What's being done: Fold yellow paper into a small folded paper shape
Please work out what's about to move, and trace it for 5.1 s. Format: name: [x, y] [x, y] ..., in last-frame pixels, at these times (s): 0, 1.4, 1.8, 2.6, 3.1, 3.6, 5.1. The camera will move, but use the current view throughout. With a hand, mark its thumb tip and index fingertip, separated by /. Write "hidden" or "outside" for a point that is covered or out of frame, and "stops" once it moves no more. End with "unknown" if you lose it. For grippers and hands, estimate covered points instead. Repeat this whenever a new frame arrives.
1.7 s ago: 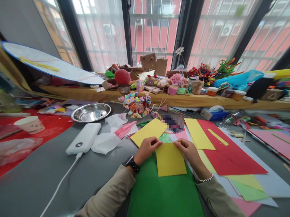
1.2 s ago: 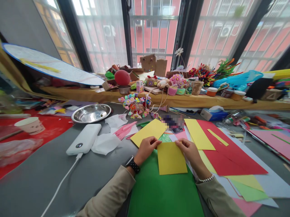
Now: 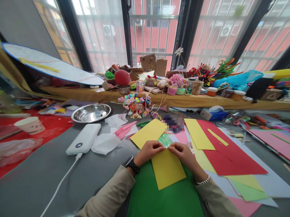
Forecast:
folded yellow paper sheet: [168, 168] [174, 165] stops
right hand: [169, 148]/[168, 150] [173, 130]/[174, 123] [171, 129]/[174, 122] [169, 128]/[173, 119] [173, 126]/[176, 116] [182, 125]/[182, 117] [176, 122]/[174, 116]

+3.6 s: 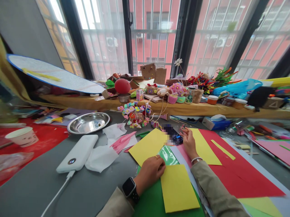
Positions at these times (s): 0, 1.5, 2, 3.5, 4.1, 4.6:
right hand: [185, 136]/[184, 128] [178, 133]/[176, 127] [177, 130]/[174, 125] [180, 134]/[175, 133] [170, 161]/[169, 162] [170, 164]/[169, 167]

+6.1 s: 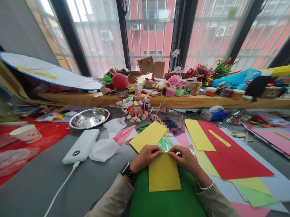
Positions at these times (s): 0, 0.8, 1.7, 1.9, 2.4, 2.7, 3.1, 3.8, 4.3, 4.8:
folded yellow paper sheet: [164, 171] [166, 161] [162, 152] [161, 150] [162, 148] [163, 148] [162, 147] [162, 147] [164, 152] [169, 148]
left hand: [162, 151]/[163, 154] [152, 139]/[153, 141] [153, 139]/[154, 142] [151, 138]/[153, 140] [167, 158]/[158, 132] [169, 163]/[161, 134] [169, 162]/[161, 134] [169, 164]/[160, 134] [167, 156]/[158, 133] [163, 145]/[160, 137]
right hand: [170, 152]/[169, 155] [175, 147]/[174, 150] [176, 145]/[175, 149] [174, 148]/[173, 154] [172, 150]/[173, 155] [173, 150]/[172, 153] [172, 150]/[173, 157] [171, 151]/[174, 157] [174, 148]/[179, 154] [185, 138]/[186, 136]

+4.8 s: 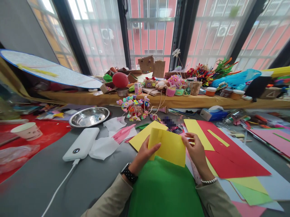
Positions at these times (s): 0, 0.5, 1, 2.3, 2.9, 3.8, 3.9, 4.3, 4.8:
folded yellow paper sheet: [168, 147] [163, 141] [164, 129] [176, 130] [177, 131] [174, 155] [173, 154] [176, 158] [175, 150]
left hand: [161, 144]/[159, 136] [168, 155]/[162, 131] [161, 132]/[163, 128] [169, 127]/[168, 129] [170, 127]/[169, 128] [171, 143]/[169, 147] [171, 143]/[170, 147] [169, 145]/[168, 143] [171, 138]/[174, 139]
right hand: [184, 137]/[184, 136] [169, 130]/[166, 129] [169, 126]/[166, 126] [177, 124]/[171, 122] [177, 124]/[171, 123] [179, 141]/[176, 146] [180, 143]/[179, 147] [182, 146]/[181, 150] [180, 139]/[177, 141]

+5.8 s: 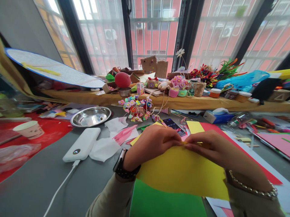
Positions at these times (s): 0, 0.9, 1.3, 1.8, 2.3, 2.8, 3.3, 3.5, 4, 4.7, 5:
folded yellow paper sheet: [182, 169] [182, 170] [181, 161] [183, 167] [185, 149] [183, 139] [184, 140] [183, 139] [183, 140] [183, 141] [179, 157]
left hand: [180, 143]/[182, 145] [181, 143]/[182, 144] [179, 139]/[181, 141] [181, 141]/[183, 144] [180, 136]/[178, 136] [178, 130]/[177, 130] [178, 131]/[179, 130] [178, 130]/[177, 131] [179, 130]/[177, 130] [177, 130]/[175, 131] [178, 140]/[178, 141]
right hand: [186, 146]/[184, 151] [187, 145]/[184, 150] [189, 141]/[184, 145] [190, 142]/[185, 146] [187, 136]/[183, 139] [184, 129]/[180, 128] [186, 128]/[181, 130] [184, 128]/[180, 129] [184, 128]/[180, 129] [182, 128]/[179, 130] [186, 144]/[183, 148]

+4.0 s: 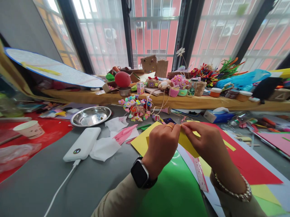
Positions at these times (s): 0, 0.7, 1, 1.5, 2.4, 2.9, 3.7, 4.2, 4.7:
folded yellow paper sheet: [184, 140] [183, 140] [180, 157] [185, 170] [185, 153] [178, 183] [178, 151] [179, 143] [175, 147]
left hand: [180, 130]/[178, 130] [177, 130]/[176, 131] [179, 140]/[179, 141] [186, 146]/[187, 148] [177, 125]/[180, 126] [171, 123]/[172, 126] [175, 136]/[176, 133] [174, 135]/[173, 134] [176, 130]/[176, 132]
right hand: [185, 127]/[180, 128] [183, 128]/[179, 129] [186, 143]/[184, 147] [191, 150]/[191, 156] [186, 131]/[182, 131] [170, 138]/[171, 141] [186, 135]/[177, 137] [189, 127]/[185, 126] [187, 128]/[184, 131]

